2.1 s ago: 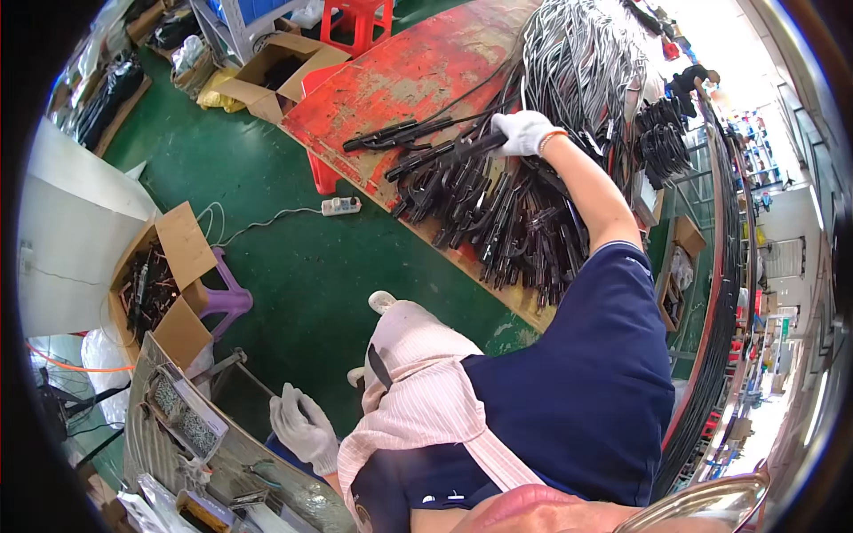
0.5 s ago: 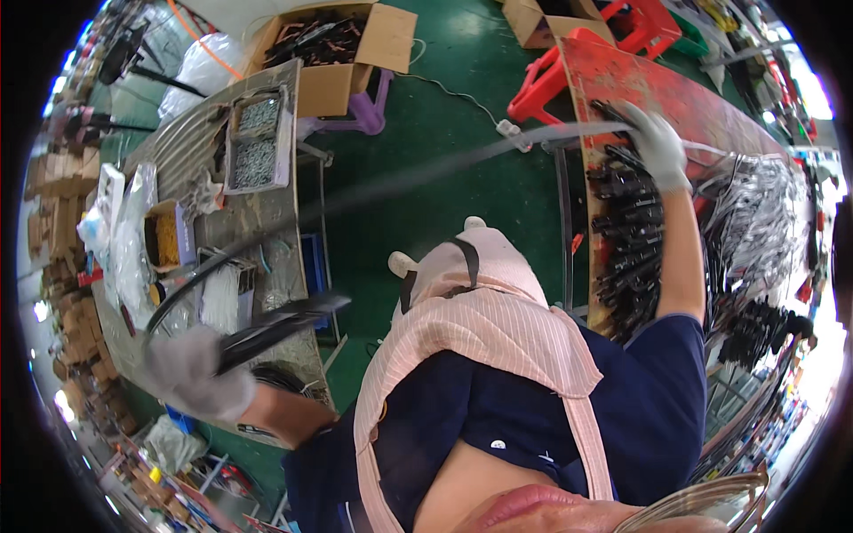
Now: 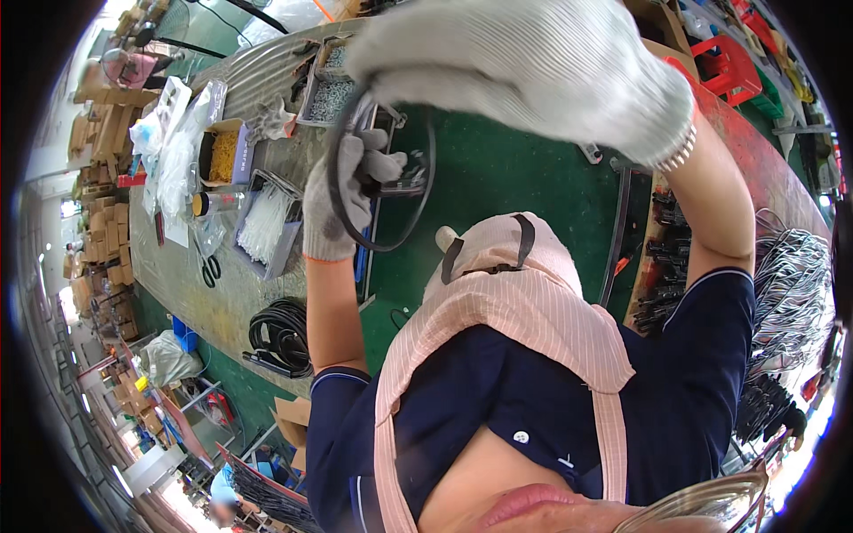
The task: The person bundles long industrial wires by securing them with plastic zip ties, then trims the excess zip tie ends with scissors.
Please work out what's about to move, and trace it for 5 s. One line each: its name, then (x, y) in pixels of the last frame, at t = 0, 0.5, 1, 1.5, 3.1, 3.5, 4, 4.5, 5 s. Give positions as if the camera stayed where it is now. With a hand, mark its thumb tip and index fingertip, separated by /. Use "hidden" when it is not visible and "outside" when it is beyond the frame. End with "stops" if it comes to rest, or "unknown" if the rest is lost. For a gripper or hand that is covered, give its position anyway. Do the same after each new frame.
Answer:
long black cable with clamp handle: (357, 187) (396, 153) (402, 167) (385, 195) (346, 175) (459, 144) (546, 208) (405, 208) (468, 184)
left hand: (340, 144)/(369, 140) (324, 151)/(392, 190) (318, 171)/(391, 206) (265, 282)/(323, 302) (182, 333)/(229, 343) (372, 111)/(422, 143) (472, 142)/(512, 176) (284, 258)/(329, 253) (424, 112)/(451, 113)
right hand: (418, 93)/(395, 55) (434, 25)/outside (461, 47)/(447, 16) (539, 46)/(517, 20) (716, 100)/(711, 80) (644, 196)/(639, 174) (582, 141)/(582, 113) (679, 163)/(671, 148) (517, 181)/(519, 156)

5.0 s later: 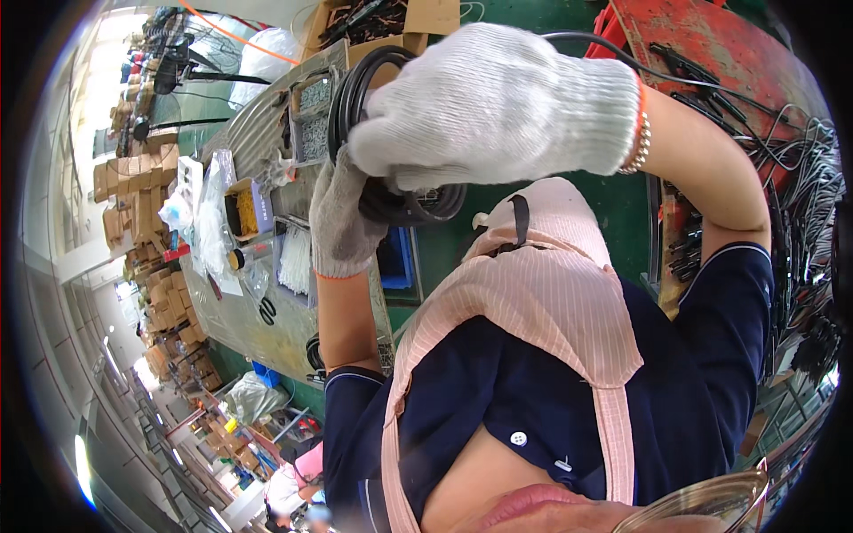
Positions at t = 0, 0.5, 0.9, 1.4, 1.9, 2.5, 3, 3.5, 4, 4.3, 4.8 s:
long black cable with clamp handle: (386, 193) (434, 182) (325, 220) (460, 162) (424, 197) (406, 268) (362, 302) (332, 297) (334, 277) (331, 282) (343, 308)
left hand: (334, 145)/(370, 130) (371, 200)/(400, 198) (284, 283)/(290, 247) (401, 185)/(443, 173) (451, 248)/(460, 241) (439, 305)/(448, 300) (389, 297)/(390, 291) (357, 294)/(364, 283) (349, 274)/(358, 270) (345, 280)/(351, 281) (357, 296)/(357, 302)
right hand: (410, 178)/(401, 155) (472, 103)/(435, 100) (617, 95)/(606, 85) (443, 144)/(428, 123) (488, 25)/(455, 15) (417, 36)/(379, 38) (468, 129)/(455, 121) (333, 271)/(308, 290) (347, 262)/(338, 257) (324, 278)/(307, 287) (324, 296)/(321, 302)

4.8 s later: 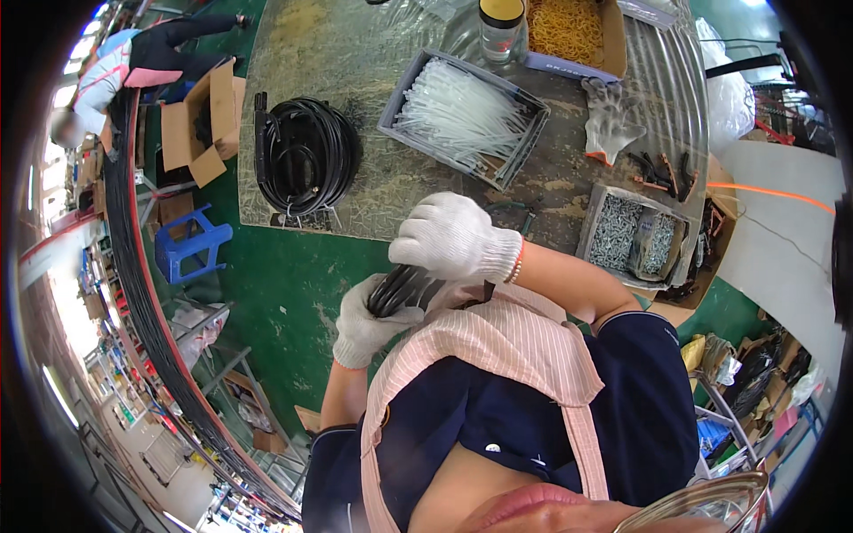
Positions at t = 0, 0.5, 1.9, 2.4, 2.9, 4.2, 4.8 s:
long black cable with clamp handle: (400, 288) (377, 271) (334, 272) (355, 270) (357, 272) (346, 259) (363, 282)
white plastic zip tie: hidden hidden (359, 282) (324, 278) (366, 279) (348, 263) (348, 271)
left hand: (415, 304)/(405, 287) (380, 302)/(373, 297) (339, 304)/(312, 277) (366, 308)/(350, 276) (379, 299)/(346, 266) stops
right hand: (419, 261)/(409, 253) (487, 117)/(496, 109) (384, 286)/(378, 277) (372, 288)/(372, 283) (379, 289)/(373, 282) (367, 275)/(358, 244) (370, 280)/(355, 254)

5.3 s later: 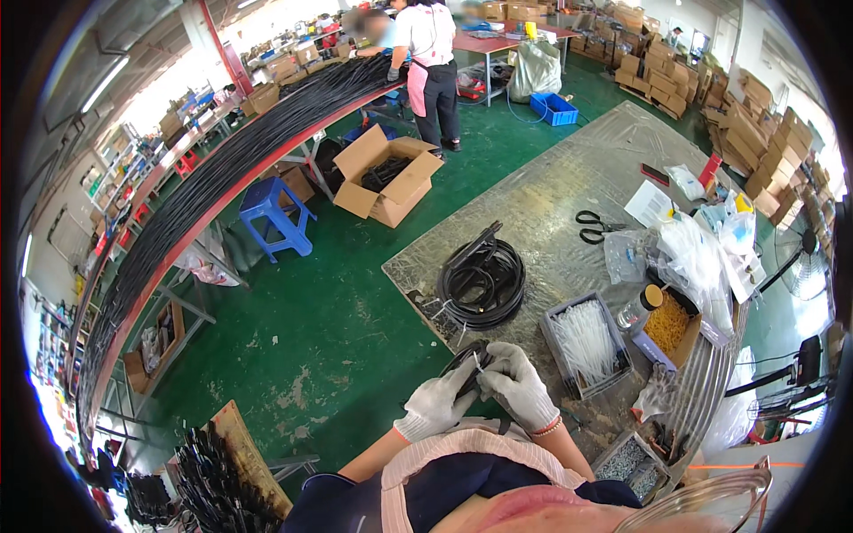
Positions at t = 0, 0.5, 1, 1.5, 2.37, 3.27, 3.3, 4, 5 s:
long black cable with clamp handle: (468, 365) (407, 374) (356, 356) (329, 420) outside outside outside outside outside
white plastic zip tie: (477, 361) (429, 360) (386, 357) hidden hidden hidden hidden hidden hidden
left hand: (473, 397)/(472, 357) (441, 393)/(434, 360) (394, 377)/(381, 356) (360, 397)/(347, 396) outside outside outside outside outside
right hand: (487, 378)/(490, 353) (440, 366)/(439, 359) (397, 356)/(389, 356) (347, 374)/(343, 374) (335, 532)/outside outside outside outside outside

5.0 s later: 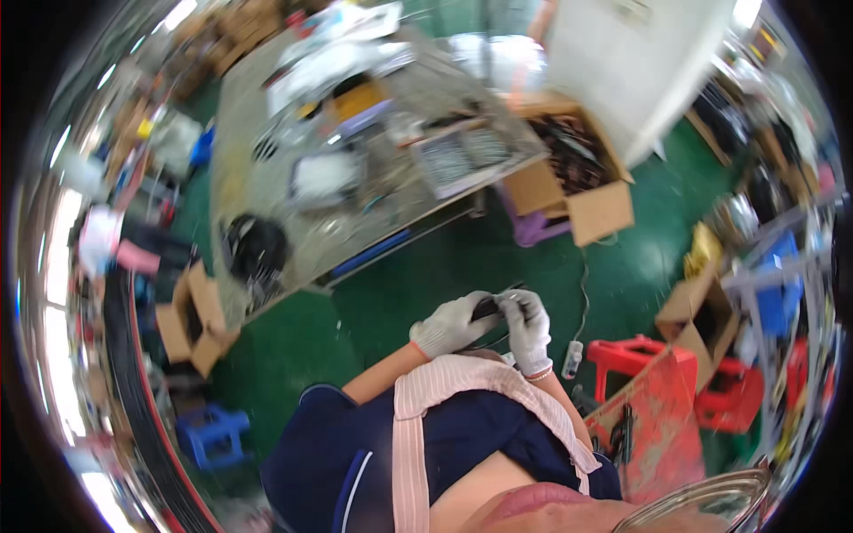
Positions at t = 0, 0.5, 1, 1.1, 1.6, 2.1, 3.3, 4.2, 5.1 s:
long black cable with clamp handle: (489, 305) (270, 271) (206, 234) (211, 242) (222, 250) (223, 245) (233, 232) hidden hidden
white plastic zip tie: hidden hidden (201, 304) (232, 313) hidden hidden hidden hidden hidden
left hand: (496, 317)/(489, 296) (303, 293)/(295, 284) (219, 282)/(212, 280) (243, 287)/(233, 286) (256, 297)/(249, 309) (258, 302)/(252, 306) (333, 240)/(341, 247) (599, 250)/(595, 259) (659, 202)/(657, 199)
right hand: (506, 302)/(505, 297) (333, 277)/(327, 274) (267, 229)/(252, 240) (258, 224)/(257, 227) (249, 232)/(264, 207) (260, 233)/(276, 205) (336, 224)/(339, 208) (631, 245)/(630, 232) (682, 179)/(670, 176)

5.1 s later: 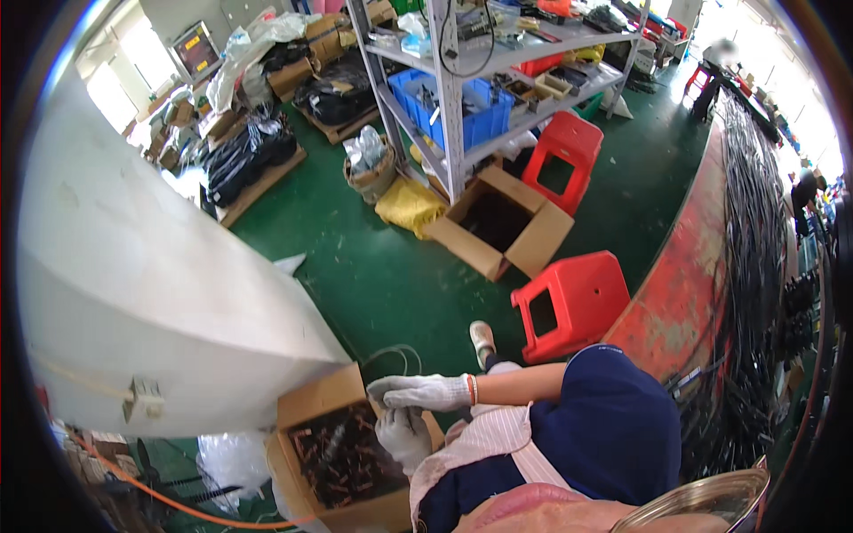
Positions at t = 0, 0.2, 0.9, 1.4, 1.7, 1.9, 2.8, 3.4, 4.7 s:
left hand: (415, 409)/(409, 407) (418, 348)/(413, 347) (353, 236)/(354, 237) (309, 188)/(310, 190) (302, 158)/(302, 161) (315, 140)/(312, 141) (349, 156)/(353, 148) (400, 251)/(403, 249) (572, 501)/(578, 502)
right hand: (389, 399)/(376, 391) (394, 318)/(379, 321) (335, 200)/(328, 208) (306, 146)/(296, 154) (300, 121)/(290, 129) (318, 113)/(310, 118) (383, 160)/(384, 151) (424, 293)/(435, 278) outside

